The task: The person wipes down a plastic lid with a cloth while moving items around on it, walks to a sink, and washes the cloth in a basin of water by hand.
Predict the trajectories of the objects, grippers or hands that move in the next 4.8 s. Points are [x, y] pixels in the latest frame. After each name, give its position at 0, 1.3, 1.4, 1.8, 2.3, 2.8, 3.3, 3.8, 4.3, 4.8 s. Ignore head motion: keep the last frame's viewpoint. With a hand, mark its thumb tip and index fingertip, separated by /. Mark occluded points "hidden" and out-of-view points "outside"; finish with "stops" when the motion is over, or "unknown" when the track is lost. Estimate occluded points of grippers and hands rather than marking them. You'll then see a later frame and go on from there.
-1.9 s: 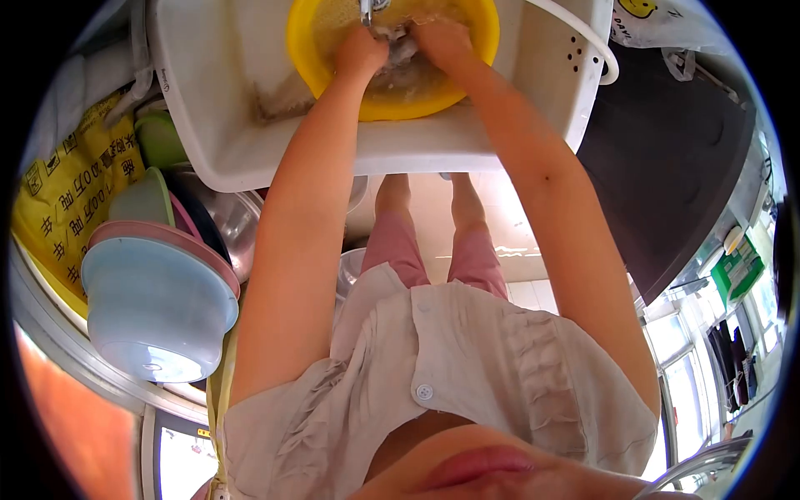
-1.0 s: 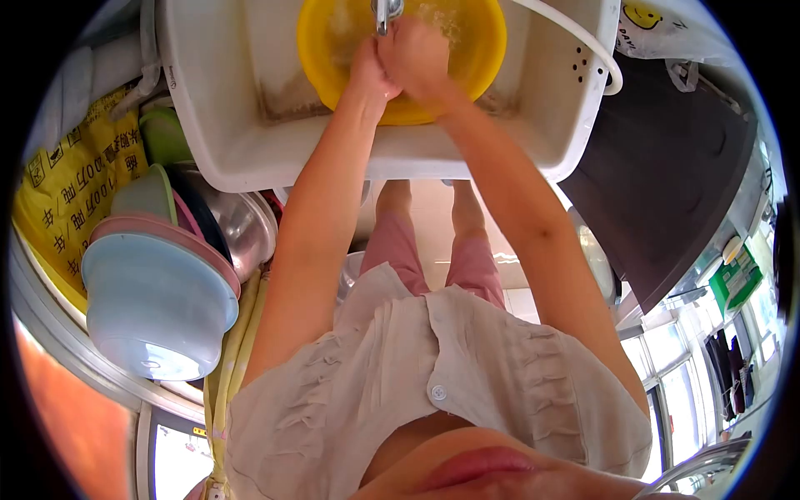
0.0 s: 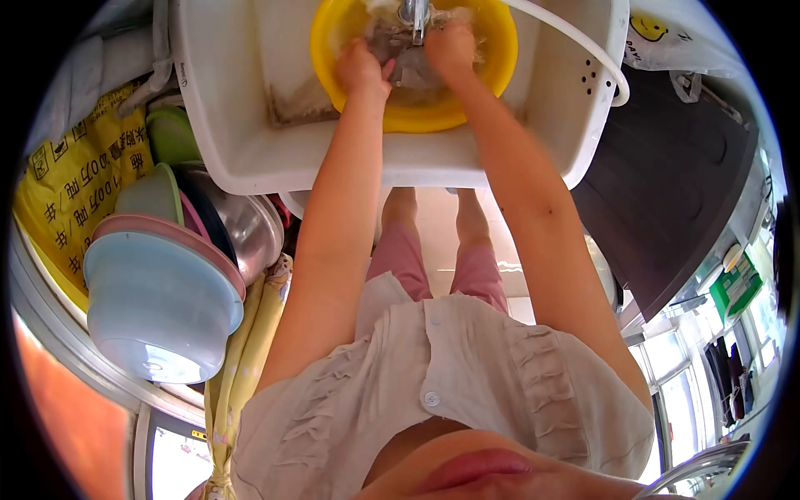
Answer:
light gray cloth: [402, 59] [397, 52] [395, 62] [387, 45] [390, 57] [409, 56] [376, 42] [385, 43] [386, 33] [404, 46]
left hand: [356, 38]/[363, 39] [356, 33]/[363, 32] [356, 34]/[367, 33] [362, 29]/[387, 23] [376, 29]/[385, 16] [367, 33]/[362, 31] [361, 24]/[383, 16] [367, 36]/[386, 28] [348, 21]/[356, 16] [383, 38]/[408, 45]
right hand: [427, 42]/[432, 28] [414, 44]/[424, 30] [414, 45]/[420, 28] [334, 85]/[339, 71] [367, 31]/[375, 25] [422, 37]/[422, 30] [383, 45]/[392, 36] [366, 43]/[384, 53] [425, 57]/[426, 51] [415, 49]/[423, 44]

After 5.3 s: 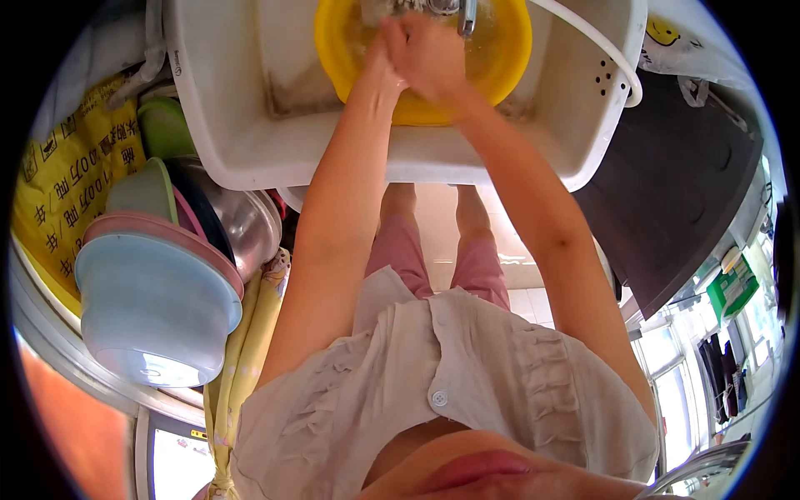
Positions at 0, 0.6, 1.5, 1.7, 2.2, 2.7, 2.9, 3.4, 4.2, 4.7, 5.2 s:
light gray cloth: [399, 25] [417, 37] [385, 43] [402, 32] [405, 46] [397, 51] [399, 60] [402, 47] [408, 43] [389, 44] [401, 60]
left hand: [397, 23]/[414, 28] [388, 24]/[377, 32] [292, 11]/[286, 10] [311, 6]/[325, 1] [376, 22]/[371, 26] [384, 25]/[407, 24] [383, 33]/[395, 39] [371, 27]/[375, 28] [368, 21]/[395, 23] [363, 27]/[382, 27] [388, 21]/[416, 24]
right hand: [395, 28]/[407, 35] [437, 31]/[437, 20] [477, 77]/[485, 71] [478, 37]/[475, 35] [426, 37]/[433, 30] [398, 22]/[407, 35] [396, 28]/[403, 30] [420, 58]/[418, 34] [441, 10]/[453, 5] [394, 46]/[381, 26] [394, 43]/[375, 34]

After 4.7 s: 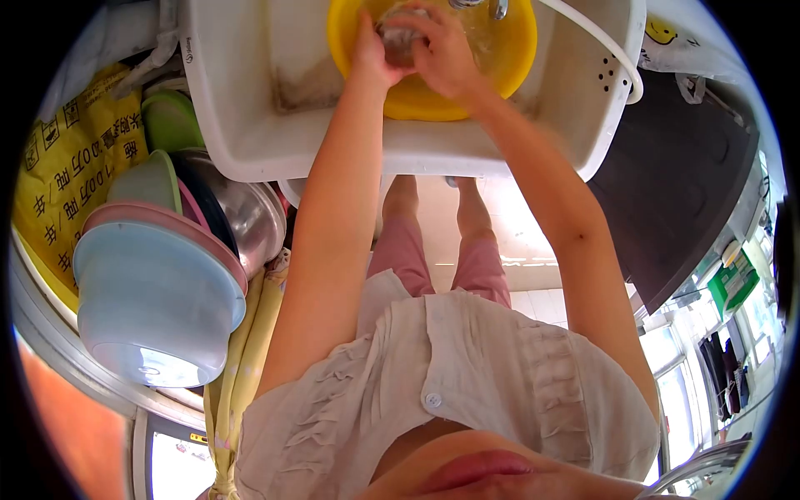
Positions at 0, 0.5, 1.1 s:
light gray cloth: [400, 40] [415, 53] [451, 48]
left hand: [374, 23]/[392, 25] [401, 16]/[429, 19] [440, 22]/[436, 32]
right hand: [407, 41]/[395, 20] [411, 34]/[393, 25] [458, 34]/[456, 26]

